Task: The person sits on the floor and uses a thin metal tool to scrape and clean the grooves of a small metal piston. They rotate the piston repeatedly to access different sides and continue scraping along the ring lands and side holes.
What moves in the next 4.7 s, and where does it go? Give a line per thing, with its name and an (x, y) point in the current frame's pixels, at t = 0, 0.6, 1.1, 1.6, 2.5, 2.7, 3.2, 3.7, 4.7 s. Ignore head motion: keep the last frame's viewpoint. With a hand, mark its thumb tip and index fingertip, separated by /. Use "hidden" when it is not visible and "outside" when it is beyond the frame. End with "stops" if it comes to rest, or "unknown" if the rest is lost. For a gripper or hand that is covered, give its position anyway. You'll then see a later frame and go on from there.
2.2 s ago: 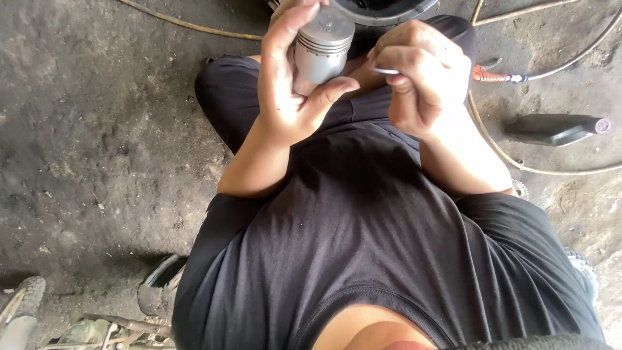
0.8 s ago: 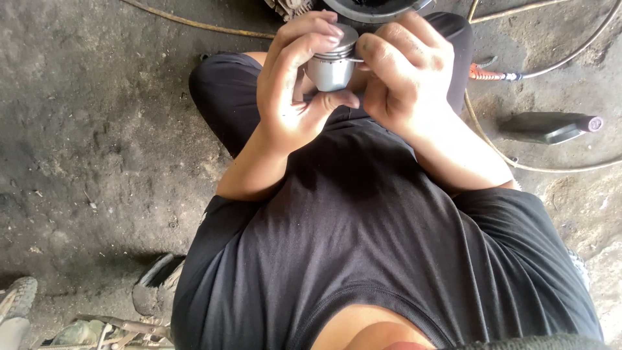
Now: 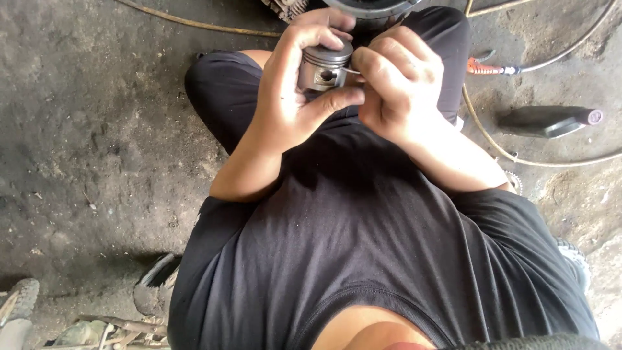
small silver grooved piston: (326, 66) (328, 78) (329, 76) (330, 78) (333, 98) (329, 94) (329, 96) (333, 89) (356, 90)
thin curved metal scraper: (353, 72) (357, 82) (351, 86) (357, 76) (344, 96) (342, 92) (340, 93) (346, 80) (387, 78)
left hand: (361, 94)/(336, 46) (319, 80)/(314, 62) (340, 58)/(351, 54) (319, 35)/(342, 54) (336, 49)/(339, 49) (327, 44)/(331, 47) (325, 48)/(341, 41) (330, 39)/(348, 43) (347, 8)/(380, 37)
right hand: (369, 63)/(356, 61) (387, 67)/(360, 74) (385, 73)/(356, 77) (392, 61)/(354, 72) (370, 78)/(346, 89) (369, 78)/(344, 87) (370, 83)/(348, 90) (374, 72)/(355, 86) (403, 80)/(392, 86)

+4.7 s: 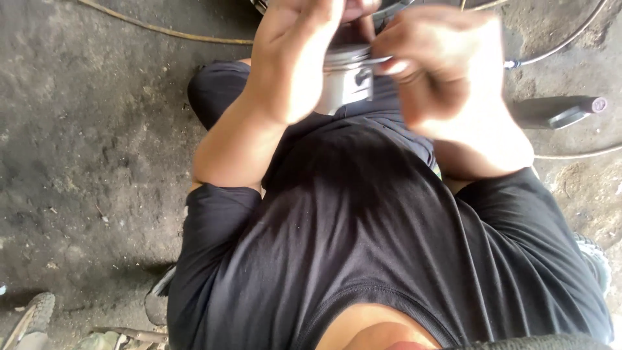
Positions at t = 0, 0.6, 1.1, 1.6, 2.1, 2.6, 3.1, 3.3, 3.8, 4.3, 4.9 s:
small silver grooved piston: (346, 74) (347, 33) (337, 15) (342, 87) (329, 64) (335, 64) (269, 64) (289, 61) (309, 80) (321, 85) (317, 15)
thin curved metal scraper: (376, 60) (388, 20) (371, 72) (357, 112) (358, 85) (361, 73) (375, 65) (374, 72) (339, 85) (343, 97) hidden
left hand: outside/(367, 22) outside (375, 1)/outside (378, 130)/(361, 45) (351, 129)/(355, 34) (369, 100)/(361, 26) (322, 80)/(286, 35) (347, 71)/(300, 30) (353, 86)/(325, 56) (342, 85)/(324, 64) (347, 31)/outside
right hand: (390, 58)/(382, 71) (416, 12)/(395, 31) (398, 23)/(386, 24) (358, 127)/(370, 88) (371, 61)/(361, 74) (395, 66)/(362, 74) (390, 51)/(382, 71) (383, 79)/(361, 67) (356, 86)/(346, 77) (356, 105)/(357, 94) (345, 16)/(338, 13)

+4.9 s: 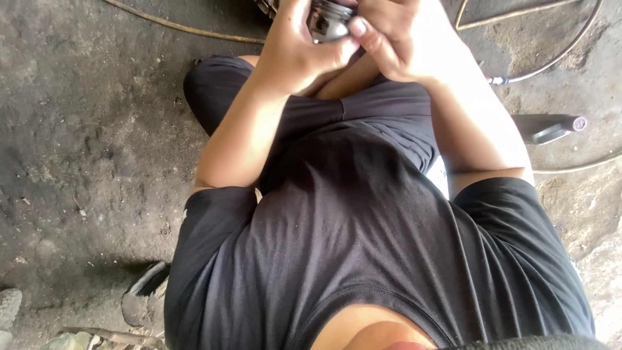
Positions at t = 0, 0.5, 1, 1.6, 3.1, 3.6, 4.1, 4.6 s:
small silver grooved piston: (329, 19) (334, 31) (334, 29) (340, 27) (310, 55) (322, 58) (310, 50) (284, 23)
thin curved metal scraper: hidden hidden (351, 28) (379, 34) (355, 49) (350, 74) (347, 57) (373, 53)
left hand: (358, 38)/(345, 0) (366, 65)/(353, 8) (358, 39)/(346, 12) (366, 38)/(353, 13) (322, 69)/(297, 36) (341, 74)/(316, 47) (318, 65)/(295, 34) (253, 15)/outside
right hand: (358, 23)/(349, 20) (353, 26)/(375, 39) (354, 33)/(381, 45) (385, 46)/(383, 47) (372, 62)/(369, 56) (359, 80)/(358, 76) (355, 64)/(358, 59) (363, 70)/(352, 53)

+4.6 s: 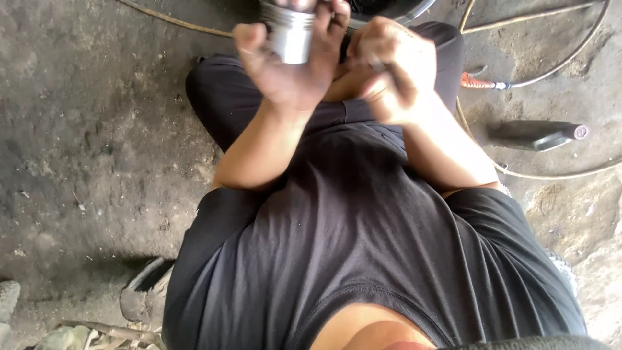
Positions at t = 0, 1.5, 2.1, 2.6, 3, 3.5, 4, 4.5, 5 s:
small silver grooved piston: (290, 32) (336, 58) (322, 54) (358, 27) (375, 40) (384, 53) (391, 66) (351, 42) (358, 47)
thin curved metal scraper: (378, 65) (360, 67) (372, 64) (392, 31) (416, 14) (415, 16) (436, 26) (390, 46) (397, 58)
left hand: (258, 23)/outside (299, 29)/(328, 27) (329, 19)/(344, 38) (328, 31)/outside (365, 77)/(356, 9) (391, 103)/(358, 34) (385, 119)/(367, 29) (310, 66)/(345, 11) (343, 74)/(366, 20)
right hand: (367, 83)/(357, 64) (373, 68)/(363, 67) (385, 75)/(381, 78) (343, 77)/(387, 32) (400, 36)/(399, 26) (407, 20)/(392, 30) (424, 52)/(407, 36) (381, 66)/(379, 44) (409, 68)/(393, 58)

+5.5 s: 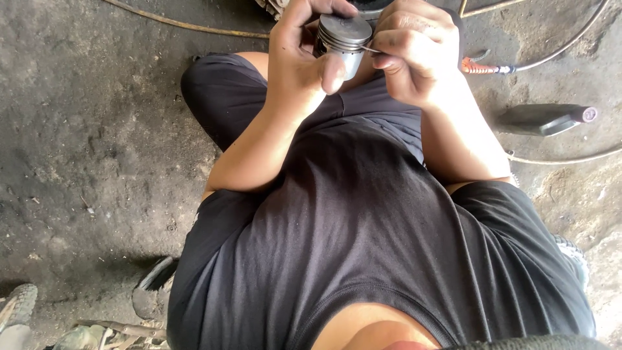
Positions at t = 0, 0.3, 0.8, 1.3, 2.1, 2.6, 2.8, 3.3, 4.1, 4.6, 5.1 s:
small silver grooved piston: (343, 45) (340, 47) (341, 46) (333, 58) (332, 67) (329, 74) (332, 76) (330, 73) (332, 88) (325, 97) (324, 91)
thin curved metal scraper: (371, 51) (354, 53) (338, 70) (326, 83) (330, 81) (330, 82) (332, 77) (339, 75) (342, 83) (333, 92) (331, 83)
left hand: (357, 70)/(344, 16) (343, 28)/(344, 10) (332, 7)/(341, 31) (336, 2)/(348, 54) (328, 3)/(364, 46) (325, 6)/(346, 47) (326, 17)/(363, 27) (318, 7)/(340, 40) (318, 27)/(369, 55) (344, 43)/(342, 59) (345, 35)/(321, 65)
right hand: (382, 62)/(373, 47) (360, 54)/(363, 55) (352, 59)/(358, 83) (351, 76)/(348, 93) (361, 79)/(345, 94) (351, 79)/(349, 92) (361, 80)/(347, 94) (355, 72)/(355, 86) (352, 75)/(356, 92) (349, 86)/(345, 103) (348, 81)/(350, 94)

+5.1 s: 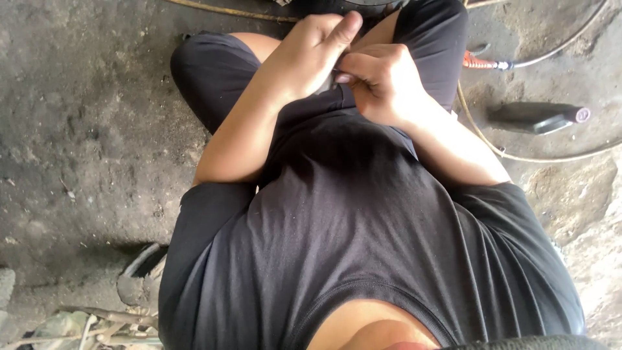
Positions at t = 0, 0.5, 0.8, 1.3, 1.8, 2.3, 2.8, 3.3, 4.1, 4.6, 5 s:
small silver grooved piston: (328, 80) (331, 76) (335, 80) (315, 51) (343, 60) (378, 59) (382, 37) (358, 50) (344, 63) stops
thin curved metal scraper: (336, 71) (340, 74) (340, 74) (382, 60) (383, 63) (370, 89) (359, 108) (424, 39) hidden hidden hidden
left hand: (356, 20)/(326, 52) (328, 27)/(362, 43) (355, 19)/(352, 48) outside/(327, 11) (259, 28)/outside (254, 93)/outside (393, 72)/(398, 2) (381, 66)/(390, 23) (377, 64)/(384, 38) (376, 70)/(381, 44) (381, 85)/(379, 44)
right hand: (353, 70)/(355, 84) (352, 68)/(356, 83) (346, 68)/(356, 87) (392, 70)/(379, 81) (348, 105)/(384, 82) (384, 56)/(385, 46) (415, 41)/(390, 24) (441, 54)/(418, 60) (377, 48)/(375, 72) (391, 40)/(388, 67) (378, 60)/(378, 79)

